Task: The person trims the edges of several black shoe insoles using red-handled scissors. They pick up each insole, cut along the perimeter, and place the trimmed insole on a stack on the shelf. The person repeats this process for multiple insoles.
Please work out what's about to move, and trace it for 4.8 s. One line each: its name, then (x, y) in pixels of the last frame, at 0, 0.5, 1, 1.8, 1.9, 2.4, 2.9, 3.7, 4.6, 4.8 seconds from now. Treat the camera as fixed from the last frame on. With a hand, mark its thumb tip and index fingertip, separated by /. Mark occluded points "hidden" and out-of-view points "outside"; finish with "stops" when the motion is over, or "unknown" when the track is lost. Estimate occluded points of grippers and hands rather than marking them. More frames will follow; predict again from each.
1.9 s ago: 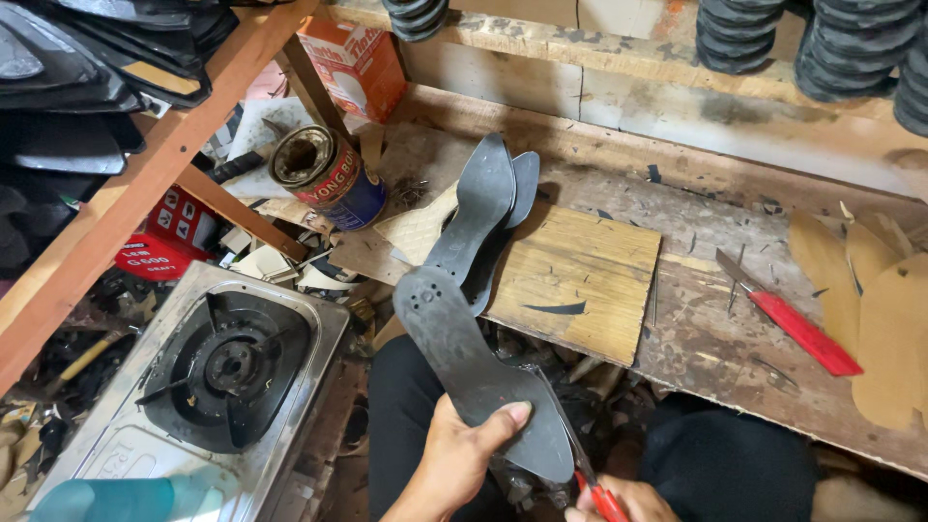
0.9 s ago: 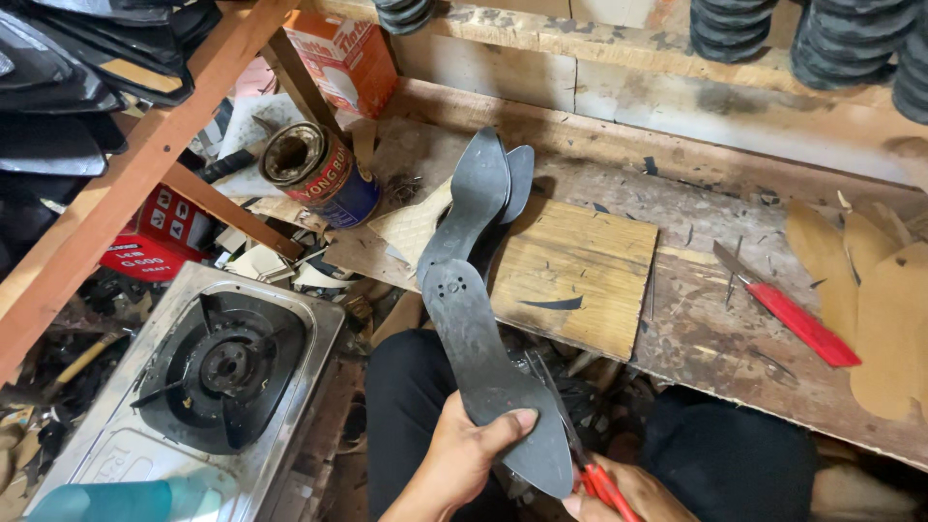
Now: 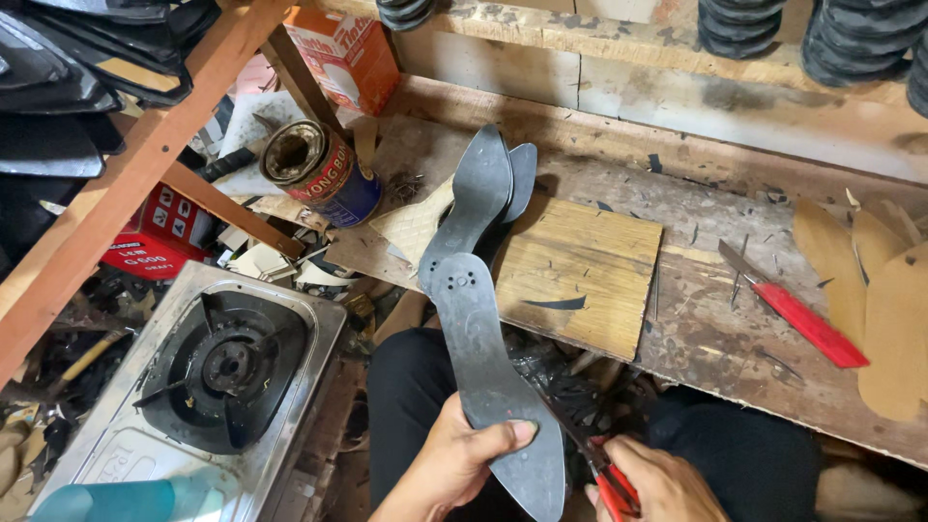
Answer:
red-handled scissors: (597, 464) (603, 465) (601, 450) (606, 434) (609, 439) (614, 442) (617, 452) (588, 445) (701, 264) (684, 277)
single black insole: (490, 386) (491, 389) (510, 418) (477, 421) (477, 424) (474, 426) (470, 431) (508, 437) (477, 200) (465, 212)
left hand: (523, 427)/(531, 398) (521, 438)/(531, 408) (457, 363)/(512, 343) (550, 435)/(527, 355) (547, 439)/(530, 359) (540, 441)/(529, 362) (536, 451)/(529, 370) (476, 369)/(488, 353) (457, 251)/(427, 235) (435, 287)/(439, 264)
right hand: (598, 491)/(599, 451) (600, 498)/(604, 488) (567, 485)/(573, 479) (618, 475)/(640, 420) (620, 480)/(645, 437) (631, 477)/(641, 424) (631, 478)/(640, 445) (605, 476)/(604, 421) (678, 287)/(713, 300) (675, 298)/(704, 301)

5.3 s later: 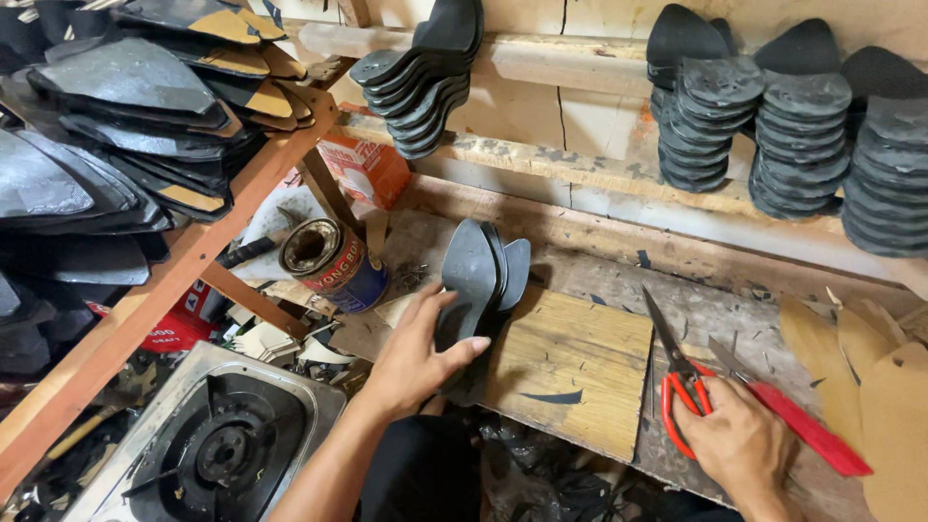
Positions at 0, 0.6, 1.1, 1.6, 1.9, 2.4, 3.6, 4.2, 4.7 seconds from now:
single black insole: (463, 290) (483, 303) hidden hidden hidden hidden hidden hidden hidden
stack of black pointed insoles: (486, 302) (488, 318) (497, 298) (491, 301) (494, 305) (499, 309) (540, 387) (540, 380) (562, 332)
left hand: (471, 353)/(453, 308) (494, 330)/(478, 332) (483, 354)/(453, 282) (485, 353)/(449, 278) (486, 361)/(448, 284) (490, 360)/(461, 311) (536, 405)/(539, 380) (557, 392)/(526, 346) (579, 366)/(530, 297)
right hand: (670, 393)/(697, 390) (669, 392)/(698, 394) (670, 393)/(697, 394) (668, 396)/(694, 390) (669, 395)/(693, 392) (670, 396)/(695, 393) (595, 383)/(607, 349) (604, 377)/(610, 351) (594, 373)/(615, 296)

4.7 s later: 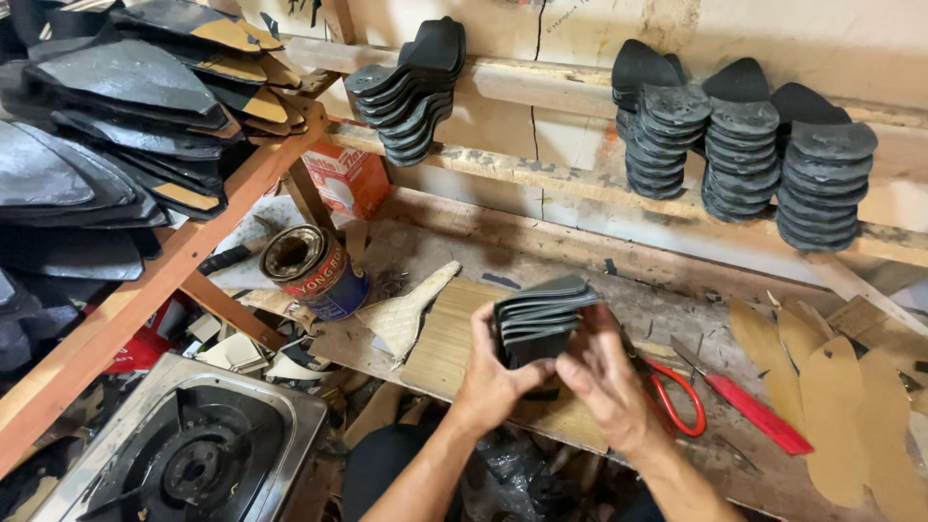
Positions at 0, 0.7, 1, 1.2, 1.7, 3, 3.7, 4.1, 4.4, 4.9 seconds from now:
stack of black pointed insoles: (539, 331) (496, 243) (535, 100) (559, 102) (581, 129) stops
stack of black curved insoles: (409, 96) (409, 96) (409, 96) (409, 96) (409, 96) (412, 94) (396, 84) (483, 349) (552, 346) (557, 339)
left hand: (555, 364)/(508, 301) (511, 276)/(495, 249) (557, 96)/(554, 123) (583, 80)/(578, 104) (607, 85)/(583, 112) (414, 61)/(406, 97) (389, 68)/(399, 81) (462, 361)/(456, 337) (542, 347)/(529, 343) (553, 381)/(513, 319)
right hand: (569, 368)/(586, 298) (607, 362)/(622, 329) (606, 367)/(612, 344) (604, 371)/(609, 350) (604, 374)/(608, 353) (601, 362)/(603, 342) (604, 360)/(606, 344) stops

